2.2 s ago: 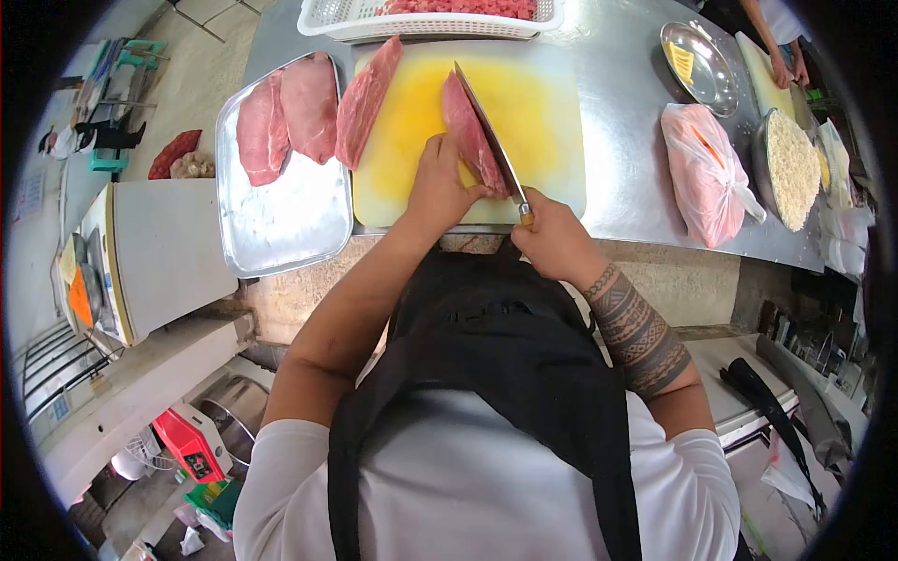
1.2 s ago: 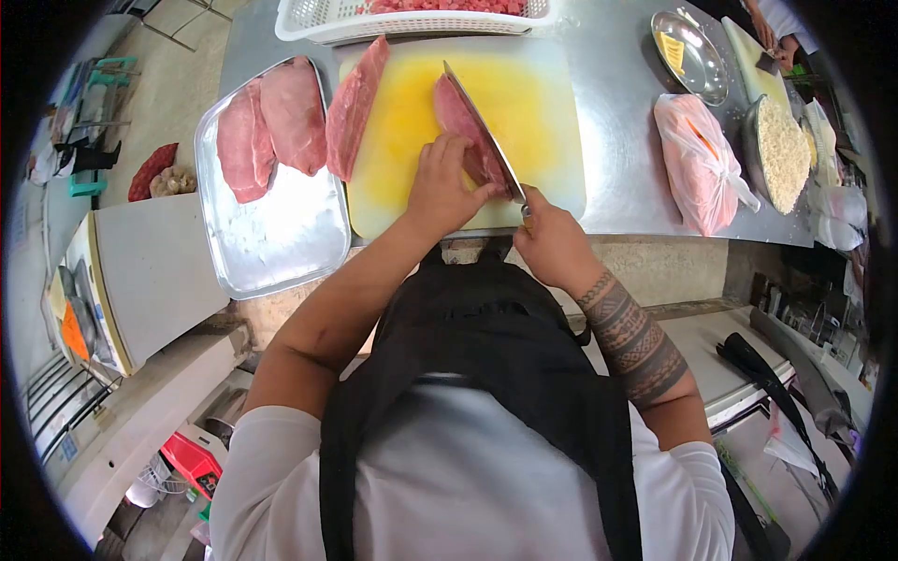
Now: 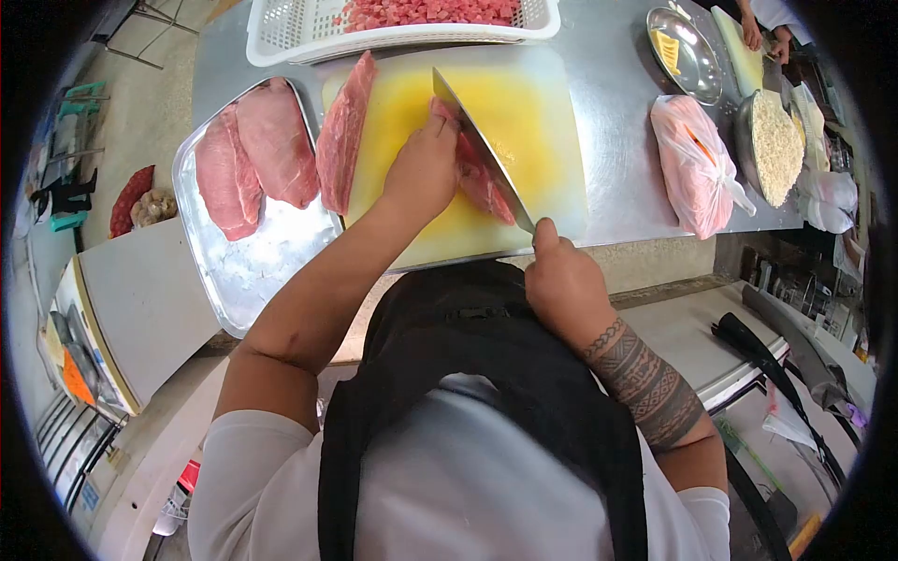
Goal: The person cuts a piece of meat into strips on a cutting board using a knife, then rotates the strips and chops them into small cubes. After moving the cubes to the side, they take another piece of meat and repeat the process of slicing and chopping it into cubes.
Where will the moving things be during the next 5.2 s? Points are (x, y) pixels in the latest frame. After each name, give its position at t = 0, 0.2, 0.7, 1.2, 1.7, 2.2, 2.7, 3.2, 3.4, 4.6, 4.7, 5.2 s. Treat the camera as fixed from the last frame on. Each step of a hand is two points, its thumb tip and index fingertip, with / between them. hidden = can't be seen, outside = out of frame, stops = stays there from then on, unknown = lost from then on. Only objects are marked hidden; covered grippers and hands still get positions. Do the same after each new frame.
steel cleaver knife: (488, 157) (462, 122) (503, 176) (500, 152) (493, 164) (442, 111) (491, 188) (499, 152) (486, 174) (444, 102) (458, 122) (489, 121)
piece of raw pink meat: (471, 165) (469, 163) (473, 167) (471, 163) (477, 158) (470, 141) (481, 152) (476, 154) (484, 152) (480, 122) (482, 124) (482, 134)
left hand: (451, 162)/(449, 117) (455, 163)/(450, 131) (468, 166)/(455, 131) (471, 173)/(451, 138) (456, 168)/(450, 119) (451, 170)/(449, 134) (453, 167)/(447, 140) (459, 165)/(446, 134) (454, 161)/(446, 134) (438, 116)/(437, 98) (436, 117)/(434, 98) (447, 100)/(425, 98)
right hand: (540, 258)/(544, 243) (513, 219)/(519, 204) (561, 273)/(561, 256) (543, 241)/(549, 225) (544, 270)/(549, 253) (493, 198)/(495, 190) (541, 286)/(543, 266) (547, 264)/(555, 250) (539, 280)/(543, 266) (498, 194)/(496, 179) (506, 205)/(506, 190) (516, 196)/(539, 185)

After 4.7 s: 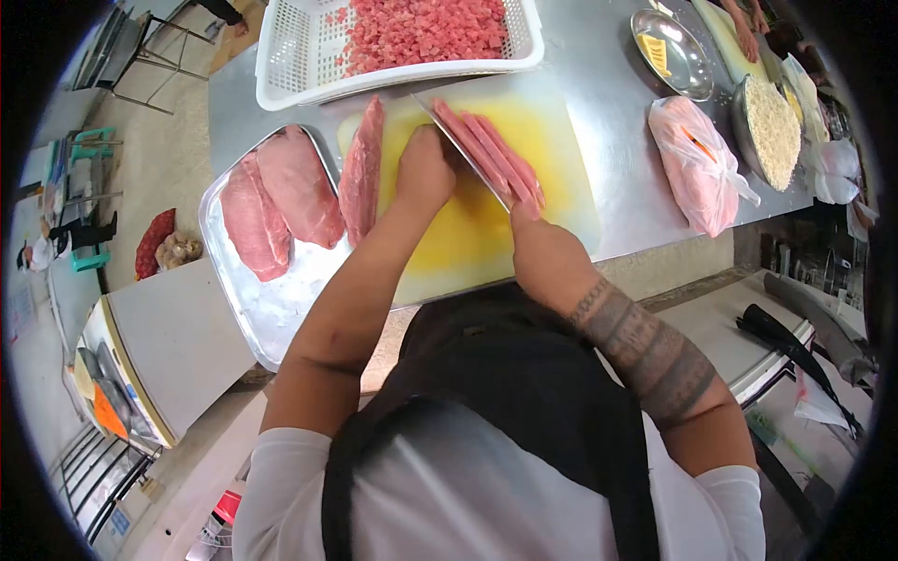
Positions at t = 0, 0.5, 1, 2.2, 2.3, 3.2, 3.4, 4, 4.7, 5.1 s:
steel cleaver knife: (467, 157) (496, 153) (489, 157) (489, 170) (488, 170) (542, 175) (581, 177) (554, 170) (539, 183) (573, 205)
piece of raw pink meat: (490, 154) (492, 164) (493, 165) (495, 167) (496, 167) (501, 190) (501, 190) (502, 170) (505, 199) (497, 197)
left hand: (447, 152)/(442, 134) (455, 134)/(434, 135) (445, 164)/(432, 144) (441, 142)/(441, 134) (441, 142)/(442, 134) (444, 159)/(439, 148) (446, 216)/(436, 205) (467, 116)/(448, 95) (467, 152)/(446, 126) (443, 179)/(436, 165)
right hand: (520, 231)/(519, 217) (528, 221)/(549, 208) (526, 223)/(540, 213) (544, 254)/(548, 236) (541, 253)/(545, 235) (584, 274)/(591, 257) (605, 270)/(612, 260) (581, 259)/(591, 247) (583, 263)/(590, 248) (595, 290)/(606, 277)

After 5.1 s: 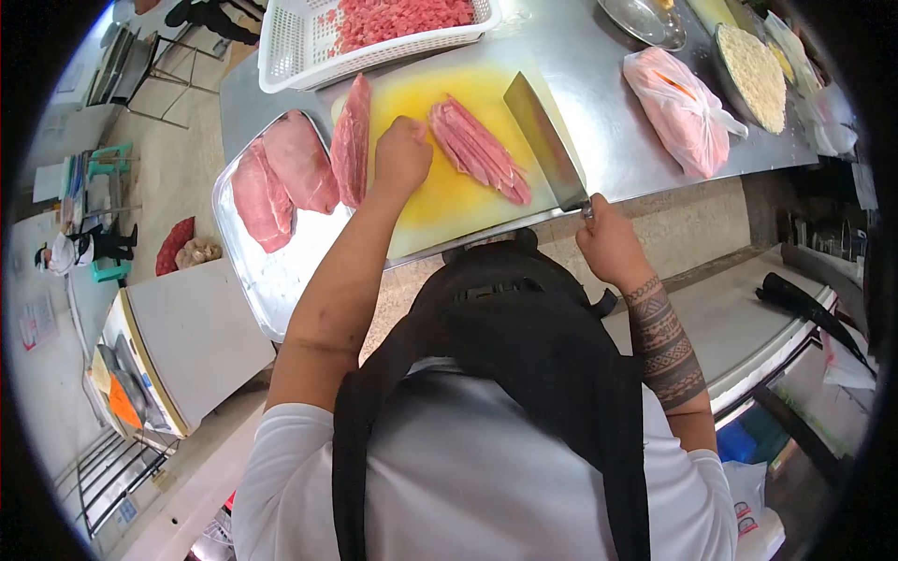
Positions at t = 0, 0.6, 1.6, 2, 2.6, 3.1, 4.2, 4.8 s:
steel cleaver knife: (549, 146) (566, 180) (556, 162) (510, 158) (505, 151) (491, 117) (503, 130) (496, 139)
piece of raw pink meat: (477, 150) (484, 162) (459, 155) (419, 165) (419, 165) (416, 163) (438, 158) (423, 169)
left hand: (424, 136)/(418, 127) (485, 188)/(504, 151) (493, 149)/(492, 143) (481, 148)/(474, 135) (480, 146)/(479, 134) (476, 147)/(475, 137) (465, 158)/(433, 134) (467, 146)/(457, 132)
right hand: (585, 229)/(594, 215) (576, 267)/(587, 254) (572, 250)/(584, 237) (535, 239)/(547, 226) (526, 236)/(538, 221) (517, 190)/(529, 183) (540, 201)/(551, 193) (538, 210)/(550, 200)

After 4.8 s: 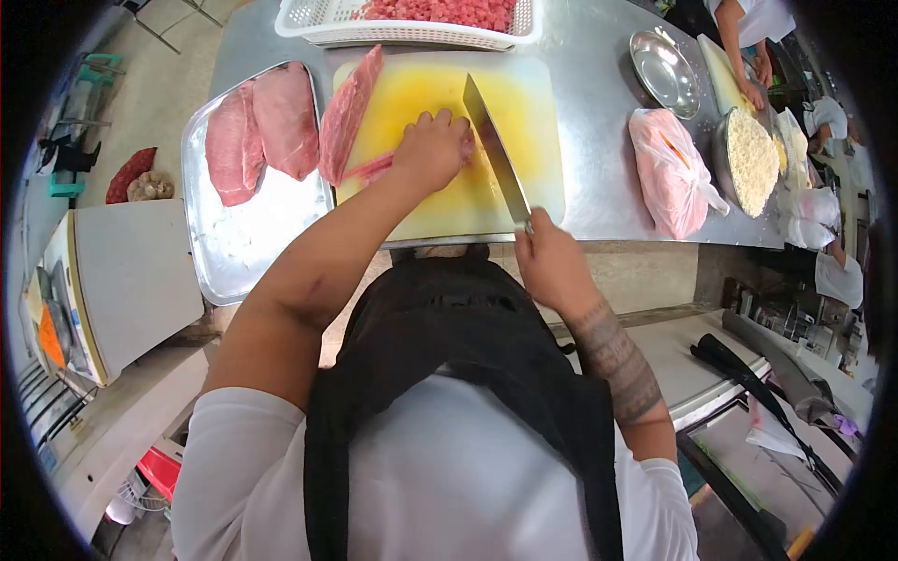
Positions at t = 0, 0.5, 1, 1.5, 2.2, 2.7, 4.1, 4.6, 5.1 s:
steel cleaver knife: (498, 153) (487, 134) (465, 120) (485, 140) (452, 107) (455, 123) (515, 146) (491, 125) (500, 126)
piece of raw pink meat: (410, 160) (403, 161) (400, 159) (398, 160) (392, 161) (405, 159) (442, 148) (442, 148) (453, 145)
left hand: (462, 150)/(456, 133) (462, 145)/(455, 132) (454, 143)/(449, 133) (455, 165)/(448, 139) (448, 153)/(441, 137) (446, 152)/(435, 135) (474, 133)/(462, 118) (473, 137)/(460, 119) (474, 148)/(457, 120)
right hand: (519, 232)/(532, 226) (509, 217)/(522, 211) (472, 197)/(485, 196) (501, 224)/(515, 223) (471, 178)/(484, 174) (470, 196)/(482, 190) (544, 214)/(553, 213) (519, 188)/(529, 185) (527, 197)/(539, 194)

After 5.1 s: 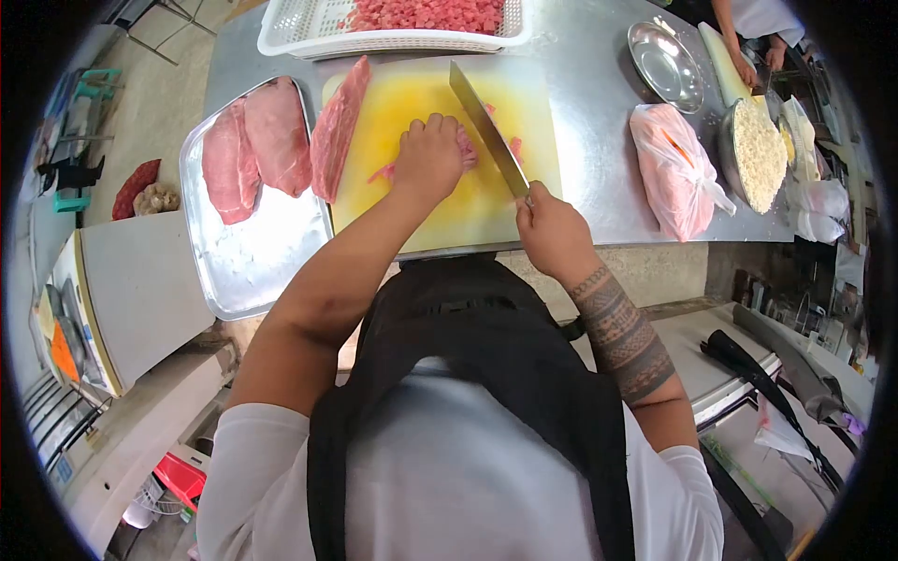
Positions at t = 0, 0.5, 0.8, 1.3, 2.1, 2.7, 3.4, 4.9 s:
steel cleaver knife: (491, 135) (470, 118) (451, 106) (477, 147) (461, 120) (438, 112) (470, 131) (453, 124)
piece of raw pink meat: (446, 154) (458, 149) (467, 141) (473, 153) (464, 151) (468, 147) (472, 151) (477, 146)
left hand: (468, 157)/(449, 129) (455, 149)/(447, 131) (453, 146)/(447, 133) (460, 160)/(445, 133) (445, 151)/(437, 136) (458, 168)/(436, 142) (450, 167)/(430, 133) (438, 147)/(433, 133)
right hand: (522, 208)/(534, 204) (508, 184)/(518, 177) (483, 170)/(493, 164) (520, 227)/(532, 216) (492, 185)/(504, 180) (477, 180)/(487, 173) (499, 202)/(509, 197) (486, 206)/(497, 194)

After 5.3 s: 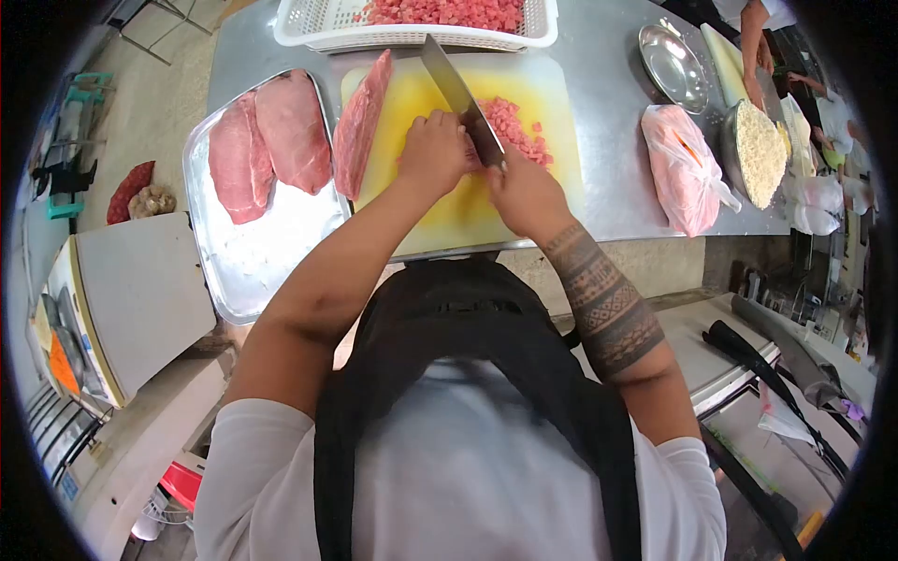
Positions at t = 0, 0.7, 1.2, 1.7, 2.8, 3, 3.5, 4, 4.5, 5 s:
steel cleaver knife: (464, 105) (468, 116) (469, 118) (448, 107) (442, 119) (451, 128) (440, 129) (456, 166) (443, 150) (433, 142)
piece of raw pink meat: (502, 137) (501, 137) (503, 141) (505, 145) (503, 150) stops
left hand: (458, 137)/(453, 130) (455, 142)/(450, 131) (446, 146)/(443, 134) (444, 154)/(443, 140) (442, 153)/(438, 140) (442, 156)/(436, 143) (449, 171)/(441, 153) (442, 175)/(440, 159) (437, 173)/(436, 156) (427, 171)/(430, 159)
right hand: (496, 174)/(508, 167) (504, 183)/(514, 175) (497, 181)/(510, 176) (476, 180)/(489, 175) (470, 195)/(482, 189) (482, 206)/(493, 198) (463, 203)/(476, 196) (482, 245)/(494, 238) (464, 225)/(477, 216) (456, 215)/(472, 208)

